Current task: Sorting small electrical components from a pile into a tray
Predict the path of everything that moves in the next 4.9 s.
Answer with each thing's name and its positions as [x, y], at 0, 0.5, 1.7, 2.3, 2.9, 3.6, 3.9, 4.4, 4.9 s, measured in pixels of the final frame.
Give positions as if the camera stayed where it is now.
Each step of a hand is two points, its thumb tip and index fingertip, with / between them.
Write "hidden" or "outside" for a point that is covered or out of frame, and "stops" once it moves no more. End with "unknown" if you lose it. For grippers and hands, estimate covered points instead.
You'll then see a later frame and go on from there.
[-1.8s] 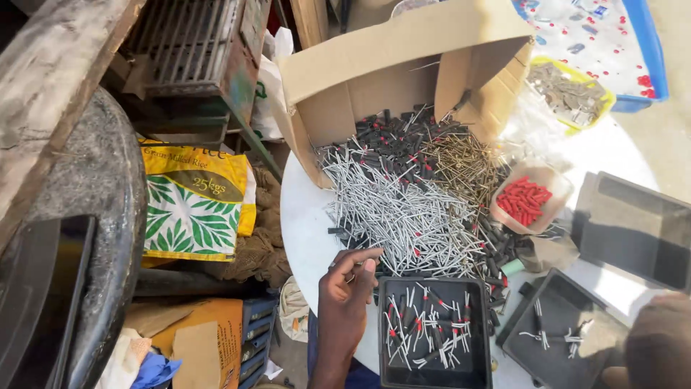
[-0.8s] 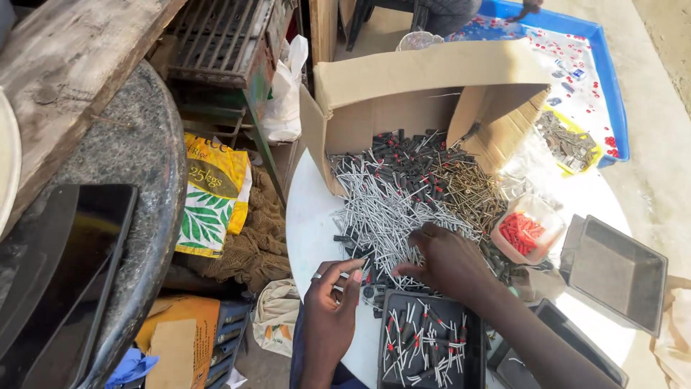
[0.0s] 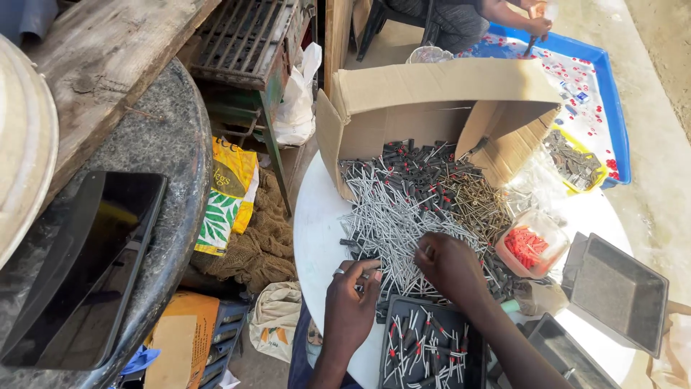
black connector sleeve: hidden hidden [433, 294] [412, 318] [383, 311] [407, 305] [429, 319] [425, 337] [403, 332]
short white wire: hidden [456, 245] [461, 321] [430, 332] [396, 326] hidden hidden hidden hidden
short white wire: hidden hidden hidden hidden hidden [440, 331] [448, 339] [439, 349] hidden
left hand: [377, 272]/[380, 263] [338, 264]/[341, 252] [427, 288]/[429, 279] [402, 309]/[402, 301] [373, 298]/[374, 302] [396, 290]/[393, 296] [419, 303]/[415, 307] [421, 323]/[420, 317] [394, 317]/[395, 314]
right hand: [420, 253]/[423, 255] [448, 246]/[451, 242] [484, 349]/[478, 330] [433, 327]/[440, 329] [443, 255]/[443, 253] [457, 346]/[450, 341] [461, 352]/[454, 346] [439, 352]/[440, 349] [432, 272]/[439, 268]

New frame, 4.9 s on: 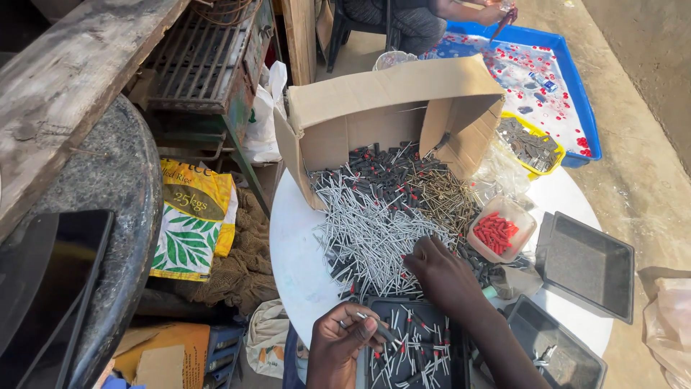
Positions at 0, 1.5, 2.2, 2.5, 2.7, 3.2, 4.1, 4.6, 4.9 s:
black connector sleeve: [384, 332] [397, 328] [377, 320] [375, 310] [384, 311] [398, 320] [387, 334] [376, 332] [383, 338]
left hand: [374, 318]/[376, 315] [383, 315]/[386, 315] [362, 309]/[365, 309] [361, 303]/[365, 303] [369, 300]/[373, 303] [382, 310]/[383, 309] [379, 318]/[383, 323] [369, 317]/[373, 318] [376, 321]/[377, 323]
right hand: [411, 270]/[416, 265] [425, 333]/[419, 330] [402, 268]/[409, 275] [423, 274]/[425, 277] [434, 326]/[432, 327] [425, 337]/[428, 331] [406, 361]/[398, 347] [383, 346]/[383, 357] [383, 359]/[389, 322]

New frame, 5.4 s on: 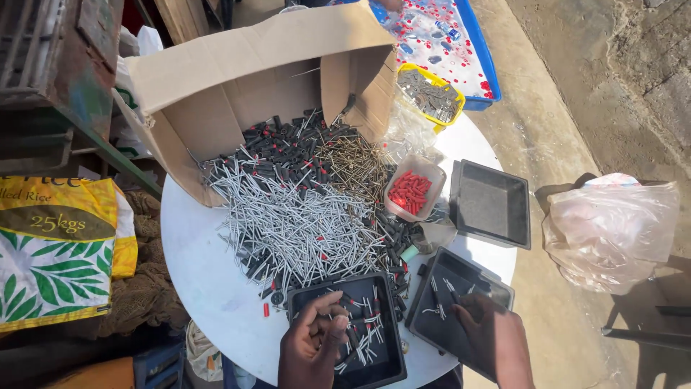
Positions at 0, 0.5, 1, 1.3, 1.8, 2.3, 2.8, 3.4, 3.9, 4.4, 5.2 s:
black connector sleeve: hidden hidden hidden hidden hidden hidden hidden [329, 265] [313, 336] [318, 321] [332, 330]
short white wire: hidden hidden hidden hidden [351, 208] [351, 218] [382, 222] [350, 290] [333, 348] [338, 334] hidden
left hand: [343, 320]/[339, 296] [288, 310]/[297, 299] [273, 312]/[286, 302] [276, 300]/[287, 293] [304, 265]/[312, 260] [290, 181]/[303, 174] [317, 171]/[318, 167] [325, 261]/[327, 244] [298, 320]/[314, 321] [299, 303]/[317, 305] [316, 317]/[327, 318]
right hand: [453, 311]/[459, 306] [374, 247]/[374, 242] [310, 233]/[312, 225] [309, 223]/[318, 227] [349, 211]/[351, 217] [354, 226]/[358, 233] [392, 234]/[390, 245] [365, 306]/[359, 310] [344, 334]/[341, 329] [366, 287]/[369, 287] [361, 344]/[351, 339]

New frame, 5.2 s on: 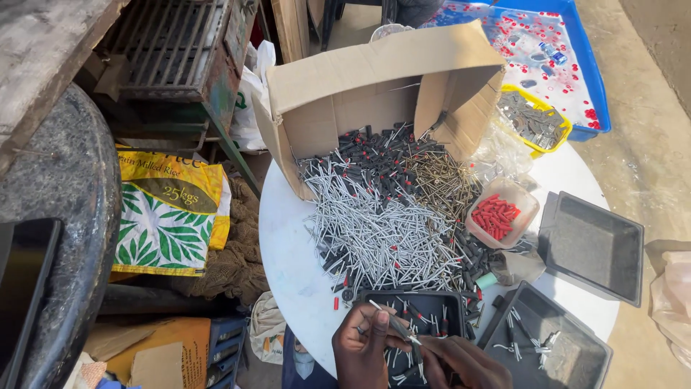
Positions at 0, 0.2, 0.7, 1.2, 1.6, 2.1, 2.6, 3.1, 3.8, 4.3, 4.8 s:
black connector sleeve: [398, 327] [399, 327] [380, 327] [382, 323] [383, 311] [376, 291] [375, 293] [379, 296] [375, 304] [377, 305] [380, 309]
short white wire: hidden hidden hidden [409, 212] [419, 222] [403, 308] [402, 309] [399, 309] [406, 326] [394, 317] [402, 320]
left hand: [385, 310]/[394, 315] [387, 309]/[390, 316] [367, 309]/[372, 316] [370, 303]/[372, 311] [370, 291]/[374, 301] [359, 277]/[366, 286] [358, 281]/[364, 290] [364, 283]/[367, 295] [363, 288]/[368, 298] [361, 290]/[365, 299] [368, 297]/[369, 306]
right hand: [428, 347]/[419, 339] [419, 346]/[412, 334] [381, 237]/[381, 224] [394, 218]/[398, 218] [409, 235]/[418, 223] [416, 326]/[415, 321] [420, 323]/[415, 319] [416, 325]/[406, 312] [405, 326]/[398, 314] [424, 334]/[402, 309] [433, 334]/[404, 314]

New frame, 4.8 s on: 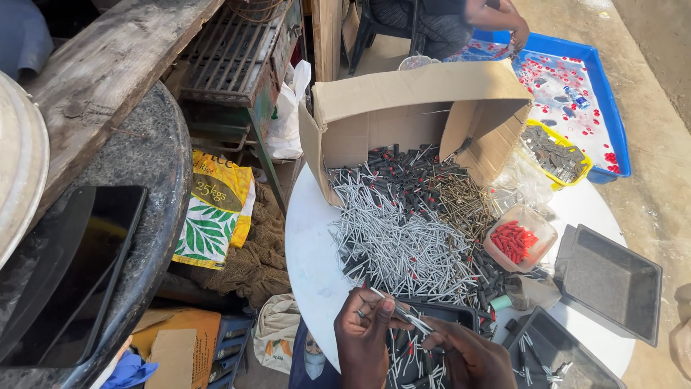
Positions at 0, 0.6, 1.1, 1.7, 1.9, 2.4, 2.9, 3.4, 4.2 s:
black connector sleeve: [399, 312] [407, 317] [412, 316] [408, 315] [409, 313] [405, 316] [410, 317] [412, 317] [442, 332]
short white wire: [420, 325] [422, 331] [429, 329] [431, 330] [433, 329] [425, 332] [427, 333] [424, 330] [452, 346]
left hand: [390, 299]/[389, 308] [396, 299]/[393, 306] [398, 300]/[396, 308] [397, 298]/[394, 310] [397, 298]/[394, 309] [394, 298]/[391, 306] [400, 304]/[408, 301] [403, 303]/[406, 301] [438, 323]/[439, 323]
right hand: [449, 342]/[422, 320] [432, 337]/[417, 324] [454, 351]/[434, 322] [444, 346]/[433, 328] [453, 341]/[444, 347] [439, 341]/[436, 356] [441, 343]/[438, 356] [441, 339]/[434, 353] [468, 353]/[464, 368]

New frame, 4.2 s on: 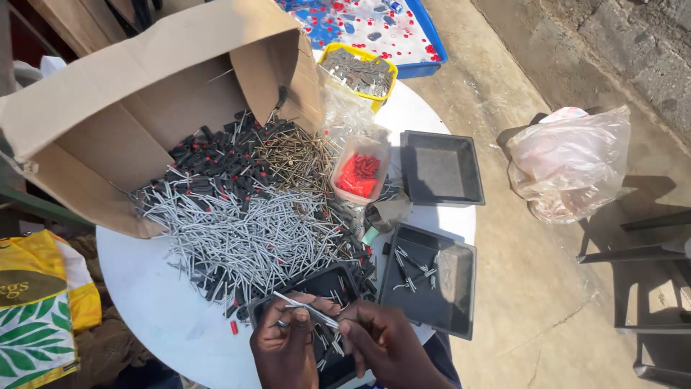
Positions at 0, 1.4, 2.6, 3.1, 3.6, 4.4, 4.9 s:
black connector sleeve: hidden hidden hidden [277, 275] [286, 296] [289, 302] [271, 319]
bent white wire: hidden hidden [343, 216] [314, 291] [303, 299] [277, 290] [252, 312]
left hand: [304, 309]/[312, 302] [224, 306]/[235, 293] [237, 181]/[240, 175] [264, 268]/[274, 258] [274, 288]/[274, 274] [288, 306]/[285, 289] [266, 314]/[269, 302]
right hand: [338, 323]/[344, 334] [305, 248]/[321, 234] [351, 230]/[340, 225] [327, 306]/[321, 307] [307, 302]/[305, 306] [309, 311]/[318, 298] [306, 251]/[310, 239]

